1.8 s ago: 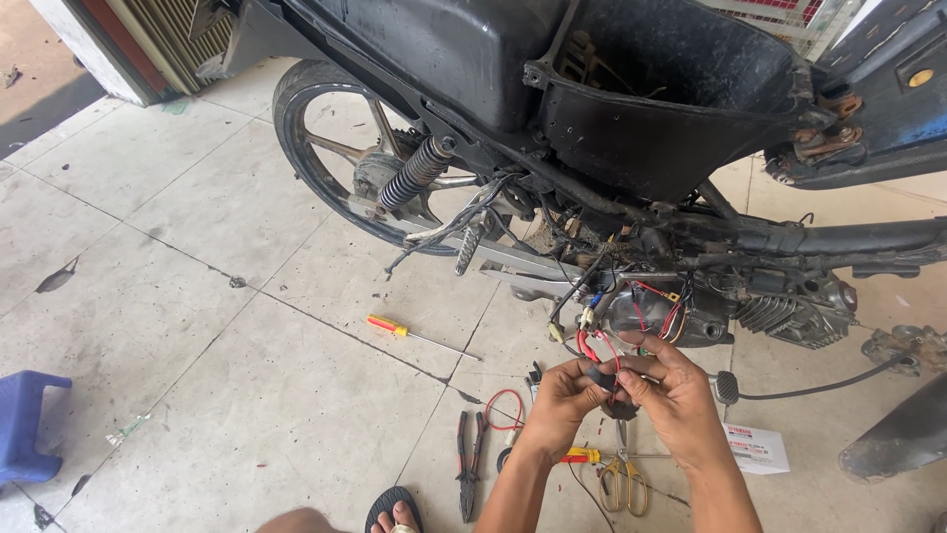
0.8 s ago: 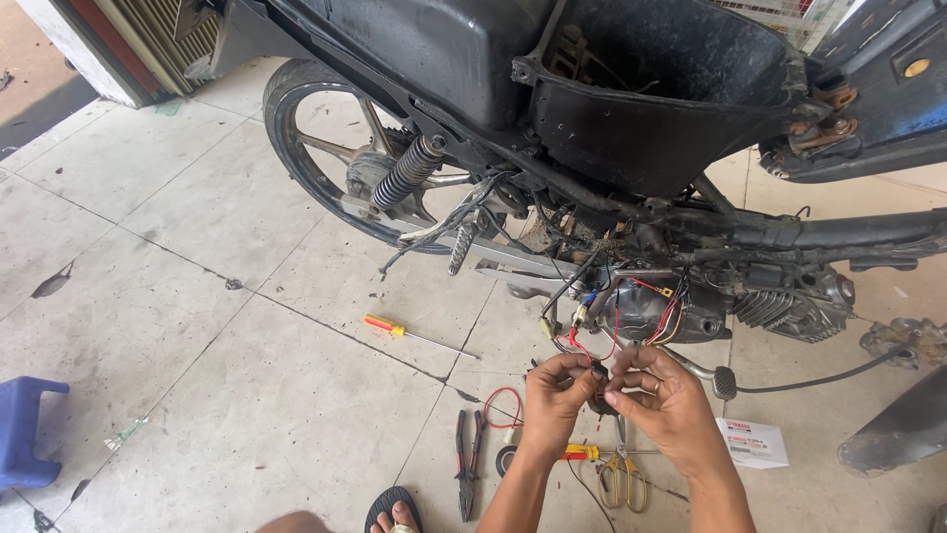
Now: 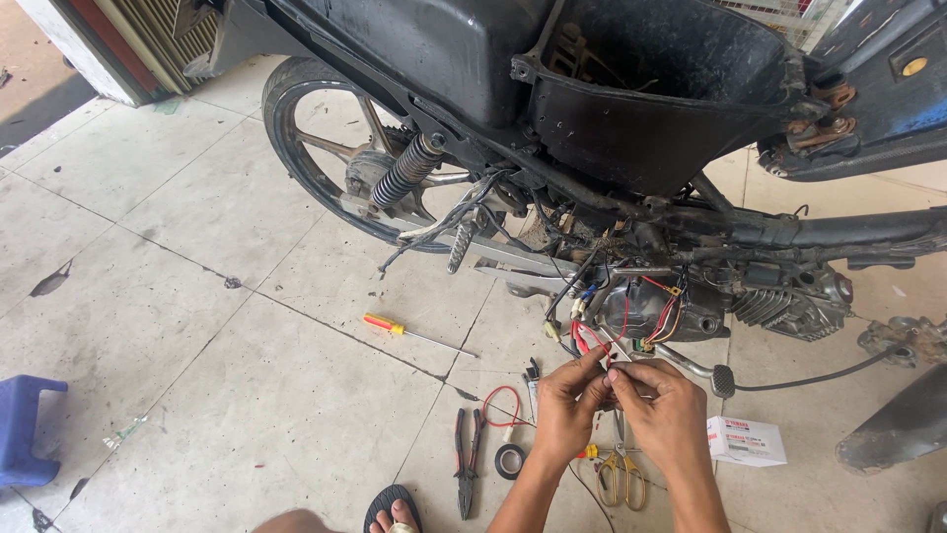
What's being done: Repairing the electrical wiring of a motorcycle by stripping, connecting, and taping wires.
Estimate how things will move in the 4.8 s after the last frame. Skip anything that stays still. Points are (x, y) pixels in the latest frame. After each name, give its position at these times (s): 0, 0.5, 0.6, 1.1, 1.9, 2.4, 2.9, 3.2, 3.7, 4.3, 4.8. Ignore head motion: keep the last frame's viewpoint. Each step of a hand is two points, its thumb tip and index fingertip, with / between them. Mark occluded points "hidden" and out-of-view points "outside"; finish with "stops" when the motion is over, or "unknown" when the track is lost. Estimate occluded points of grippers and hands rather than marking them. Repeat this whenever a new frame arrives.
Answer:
left hand: (613, 379)/(611, 351) (610, 393)/(612, 357) (604, 385)/(609, 376) (605, 396)/(614, 394) (606, 384)/(611, 363) (607, 391)/(605, 353) (598, 386)/(606, 388) (604, 388)/(606, 379) (603, 382)/(601, 352) (603, 403)/(603, 356) (593, 386)/(589, 356)
right hand: (614, 380)/(615, 371) (623, 382)/(612, 376) (614, 388)/(604, 386) (614, 378)/(603, 373) (615, 376)/(614, 350) (610, 380)/(601, 379) (610, 378)/(598, 370) (611, 376)/(599, 372) (609, 380)/(610, 379) (604, 387)/(609, 377) (599, 371)/(595, 352)

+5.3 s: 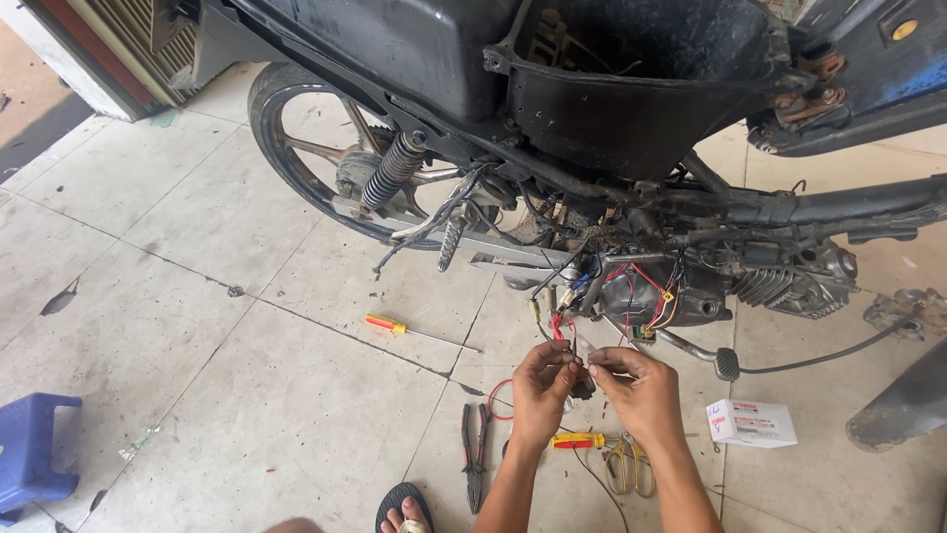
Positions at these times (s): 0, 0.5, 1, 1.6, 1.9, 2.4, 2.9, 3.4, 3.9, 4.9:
red and black wire bundle with black relay: (576, 358) (558, 366) (560, 355) (557, 335) (528, 304) (539, 262) (579, 265) (578, 265) (569, 268) (566, 274)
left hand: (574, 371)/(568, 346) (538, 374)/(527, 347) (581, 390)/(564, 362) (559, 366)/(555, 345) (509, 300)/(514, 290) (537, 254)/(544, 247) (564, 261)/(574, 259) (574, 261)/(579, 262) (564, 260)/(570, 261) (563, 263)/(570, 268)
right hand: (593, 374)/(593, 360) (578, 379)/(575, 364) (582, 366)/(577, 355) (556, 356)/(554, 342) (549, 299)/(553, 279) (564, 253)/(555, 218) (596, 267)/(584, 258) (590, 260)/(595, 262) (584, 264)/(580, 258) (591, 265)/(581, 272)

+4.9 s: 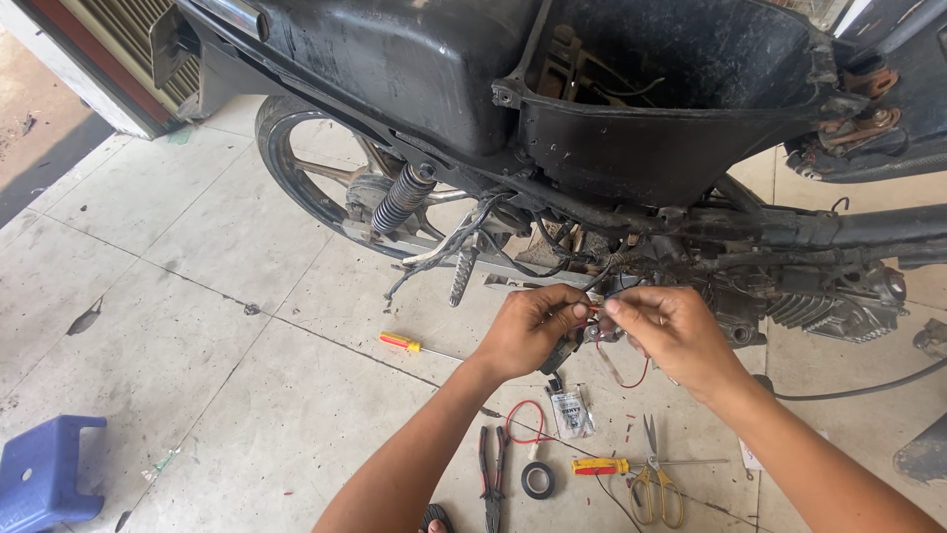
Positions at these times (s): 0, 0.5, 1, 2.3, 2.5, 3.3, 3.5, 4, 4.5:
red and black wire bundle with black relay: (589, 321) (585, 326) (582, 330) (572, 314) (577, 312) stops
left hand: (585, 310)/(593, 315) (575, 312)/(585, 319) (578, 317)/(587, 321) (542, 292)/(551, 296) (549, 292)/(559, 297) (557, 287)/(566, 291) (558, 284)/(567, 289) (562, 283)/(572, 285) (566, 287)/(573, 285)
right hand: (617, 312)/(606, 317) (626, 323)/(621, 313) (598, 326)/(598, 318) (653, 305)/(647, 292) (661, 297)/(650, 293) (714, 278)/(709, 266) (714, 279)/(724, 249) (708, 291)/(730, 258) (721, 300)/(716, 286)

